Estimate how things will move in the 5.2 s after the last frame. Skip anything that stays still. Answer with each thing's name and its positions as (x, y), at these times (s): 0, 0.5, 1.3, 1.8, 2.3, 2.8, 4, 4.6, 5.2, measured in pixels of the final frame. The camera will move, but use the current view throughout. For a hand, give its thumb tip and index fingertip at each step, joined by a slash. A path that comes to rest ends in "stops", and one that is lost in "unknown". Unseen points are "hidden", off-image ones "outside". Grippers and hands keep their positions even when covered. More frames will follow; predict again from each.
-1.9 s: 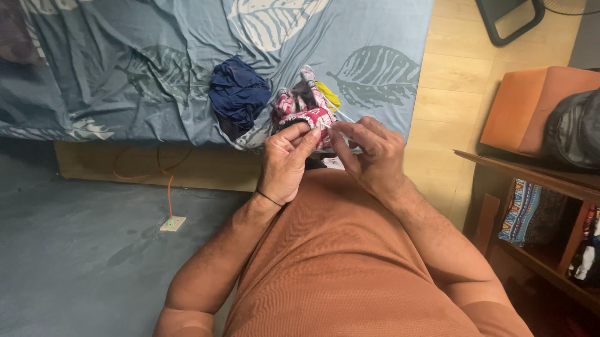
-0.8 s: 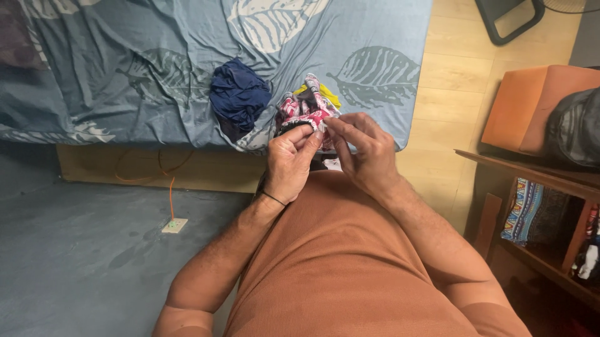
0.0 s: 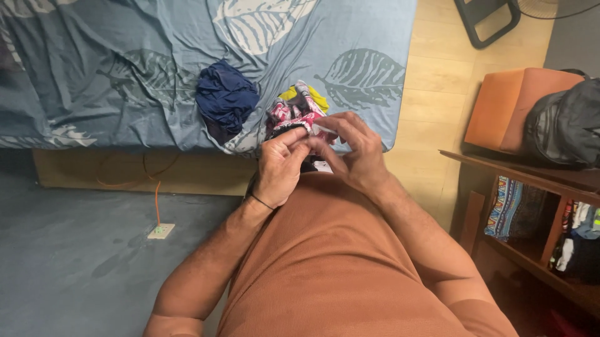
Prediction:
pink, gray and black patterned shorts with white drawstring: (296, 116) (301, 113) (297, 111) (305, 114) (284, 123) (280, 130) (295, 127) (299, 125) (303, 133)
left hand: (312, 141)/(319, 128) (317, 159)/(332, 123) (319, 139)/(313, 126) (309, 126)/(314, 117) (312, 140)/(317, 133) (307, 152)/(313, 143) (304, 150)/(306, 141) (308, 154)/(310, 147) (306, 156)/(306, 148)
right hand: (312, 135)/(315, 123) (332, 129)/(326, 116) (338, 119)/(322, 110) (337, 126)/(329, 121) (326, 143)/(322, 137) (322, 149)/(321, 147) (317, 144)/(325, 131) (326, 142)/(327, 141) (318, 148)/(314, 143)

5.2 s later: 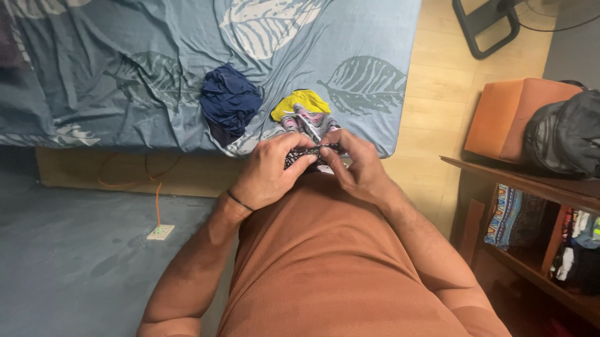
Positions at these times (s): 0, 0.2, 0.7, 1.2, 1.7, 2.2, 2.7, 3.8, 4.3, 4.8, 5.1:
left hand: (311, 156)/(310, 148) (305, 153)/(309, 147) (307, 149)/(313, 145) (310, 147)/(315, 143) (309, 150)/(314, 147) (307, 153)/(308, 151) (315, 161)/(319, 156) (307, 156)/(312, 151) (305, 155)/(309, 153) (310, 155)/(313, 152) (298, 158)/(305, 154)

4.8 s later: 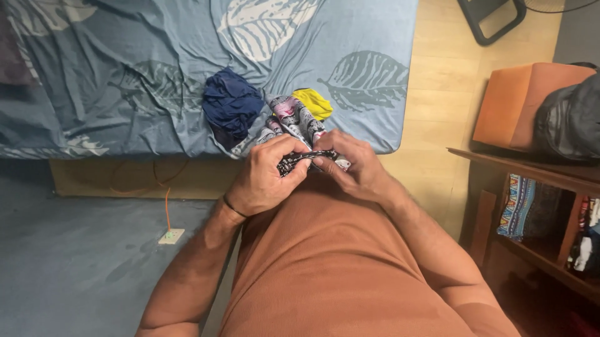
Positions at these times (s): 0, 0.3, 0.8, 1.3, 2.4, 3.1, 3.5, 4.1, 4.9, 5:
left hand: (307, 159)/(310, 155) (296, 162)/(303, 157) (299, 165)/(303, 160) (296, 160)/(303, 158) (301, 157)/(308, 155) (300, 161)/(302, 155) (297, 160)/(298, 157) (302, 158)/(304, 154) (302, 165)/(306, 158) (302, 166)/(305, 161)

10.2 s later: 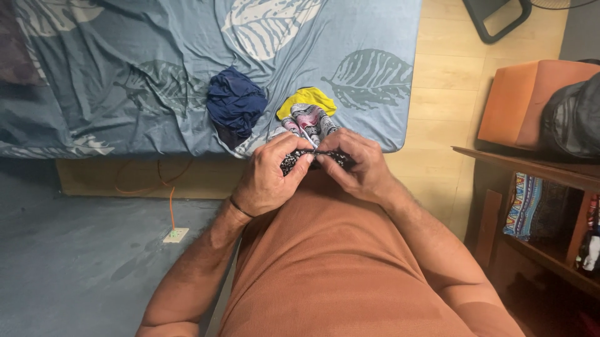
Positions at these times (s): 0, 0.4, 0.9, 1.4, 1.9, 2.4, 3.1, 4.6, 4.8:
left hand: (309, 155)/(314, 151) (308, 156)/(312, 152) (307, 153)/(311, 148) (302, 152)/(306, 148) (311, 159)/(315, 153) (304, 162)/(307, 157) (303, 167)/(308, 163) (307, 162)/(309, 155) (308, 160)/(310, 153)
right hand: (316, 156)/(320, 152) (316, 158)/(321, 155) (318, 154)/(321, 150) (317, 157)/(327, 152) (317, 161)/(320, 153) (316, 162)/(317, 161) (315, 171)/(315, 169) (316, 157)/(322, 150) (314, 161)/(315, 151)

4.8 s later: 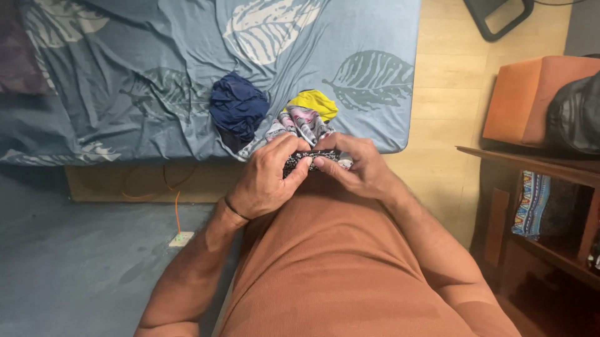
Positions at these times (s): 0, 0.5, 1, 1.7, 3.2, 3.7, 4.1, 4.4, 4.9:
pink, gray and black patterned shorts with white drawstring: (304, 137) (306, 139) (305, 139) (307, 138) (312, 137) (296, 128) (263, 116) (240, 110) (225, 120)
left hand: (308, 159)/(310, 152) (302, 160)/(309, 154) (306, 166)/(310, 162) (307, 154)/(311, 152) (312, 136)/(315, 134) (295, 134)/(297, 128) (264, 136)/(268, 128) (257, 136)/(263, 127) (233, 140)/(239, 130)
right hand: (314, 160)/(315, 151) (314, 160)/(315, 155) (317, 166)/(317, 163) (316, 152)/(318, 144) (323, 139)/(326, 134) (309, 129)/(316, 122) (296, 131)/(302, 129) (262, 136)/(264, 123) (247, 139)/(253, 135)

